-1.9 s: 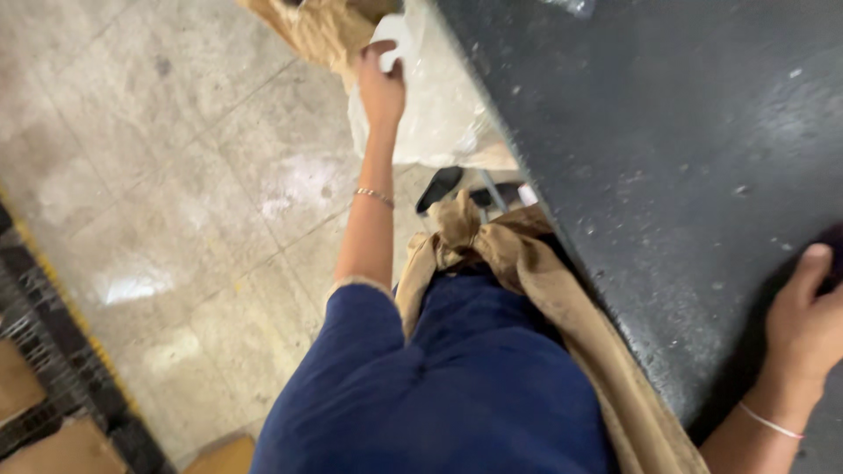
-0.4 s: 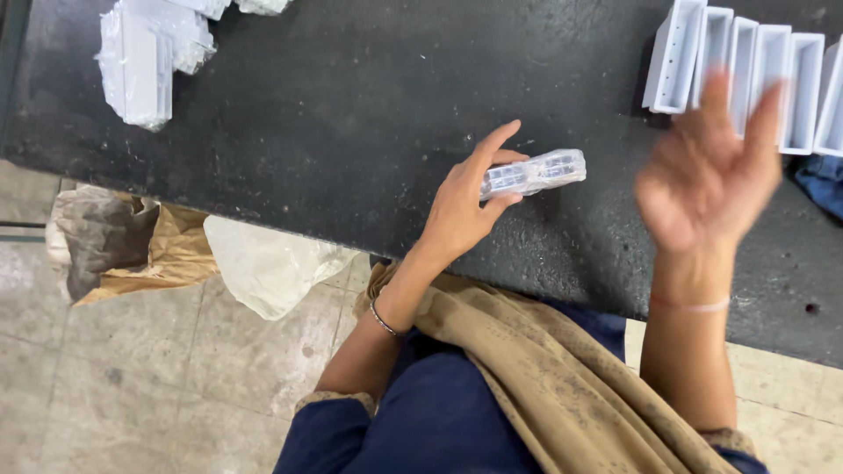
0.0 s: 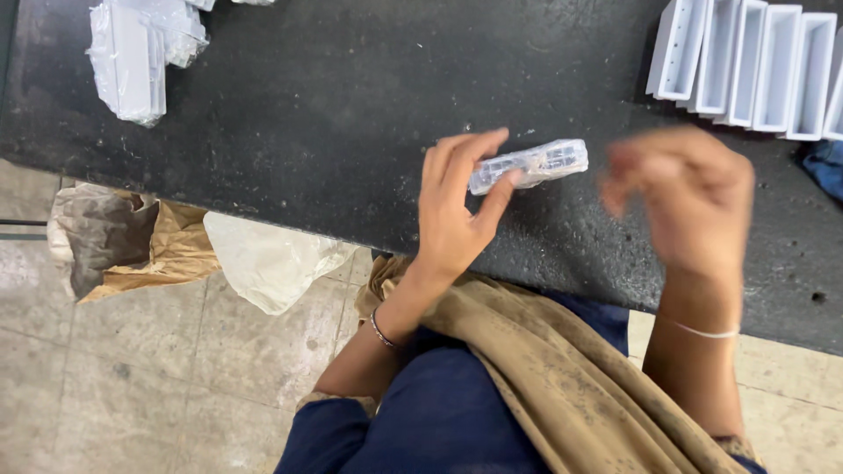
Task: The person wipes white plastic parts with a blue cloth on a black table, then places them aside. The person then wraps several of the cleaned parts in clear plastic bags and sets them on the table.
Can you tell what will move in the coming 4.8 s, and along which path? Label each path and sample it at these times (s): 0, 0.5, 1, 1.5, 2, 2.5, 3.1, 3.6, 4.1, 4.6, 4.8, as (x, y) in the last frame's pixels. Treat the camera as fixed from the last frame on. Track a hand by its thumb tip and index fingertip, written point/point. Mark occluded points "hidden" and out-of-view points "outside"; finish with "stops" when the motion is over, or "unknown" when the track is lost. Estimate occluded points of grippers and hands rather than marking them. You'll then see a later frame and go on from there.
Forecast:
white plastic parts in clear bag: (529, 166) (535, 167) (538, 176) (530, 164) (524, 172) (522, 174) (515, 177) (519, 175) (515, 188) (505, 184) (511, 191)
left hand: (516, 175)/(501, 137) (532, 164)/(536, 144) (534, 160)/(533, 145) (523, 155)/(519, 151) (532, 156)/(521, 149) (509, 160)/(505, 137) (524, 182)/(511, 150) (520, 173)/(511, 173) (507, 170)/(498, 167) (489, 166)/(484, 163) (497, 181)/(495, 170)
right hand: (649, 149)/(611, 149) (546, 169)/(553, 153) (544, 171)/(552, 154) (536, 186)/(546, 171) (535, 175)/(544, 163) (714, 121)/(653, 102) (532, 191)/(541, 170) (527, 191)/(535, 200) (518, 206)/(528, 219) (540, 223)/(541, 248) (821, 350)/(776, 341)

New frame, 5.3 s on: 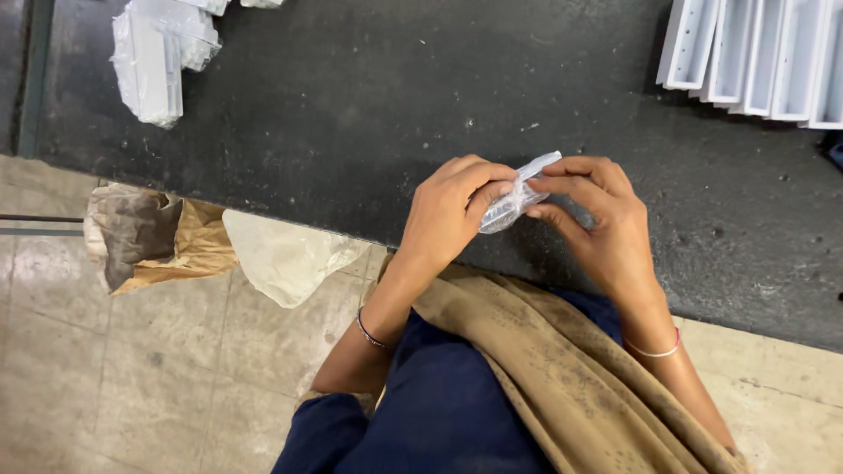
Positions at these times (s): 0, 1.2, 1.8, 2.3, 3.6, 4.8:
white plastic parts in clear bag: (518, 194) (518, 193) (519, 195) (490, 170) (509, 172) (526, 195)
left hand: (507, 185)/(510, 173) (505, 192)/(513, 169) (504, 196)/(517, 167) (455, 155)/(463, 143) (488, 147)/(495, 150) (529, 201)/(517, 181)
right hand: (530, 212)/(537, 182) (525, 204)/(536, 193) (527, 204)/(533, 185) (548, 225)/(560, 237) (528, 202)/(543, 194) (546, 174)/(551, 174)

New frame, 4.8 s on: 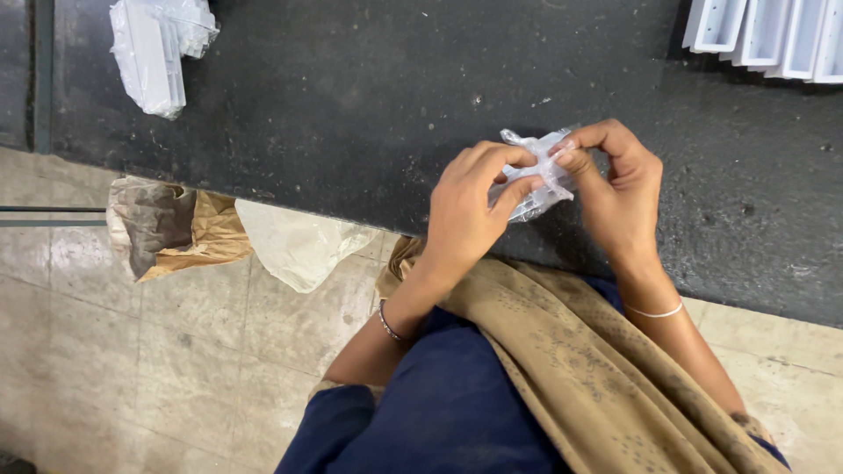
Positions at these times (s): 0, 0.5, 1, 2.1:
white plastic parts in clear bag: (537, 175) (569, 154) (585, 181) (559, 192)
left hand: (541, 182)/(527, 162) (516, 162)/(506, 154) (589, 262)/(581, 249) (517, 149)/(525, 142)
right hand: (559, 152)/(565, 152) (668, 113)/(680, 115) (599, 223)/(601, 174) (596, 246)/(631, 143)

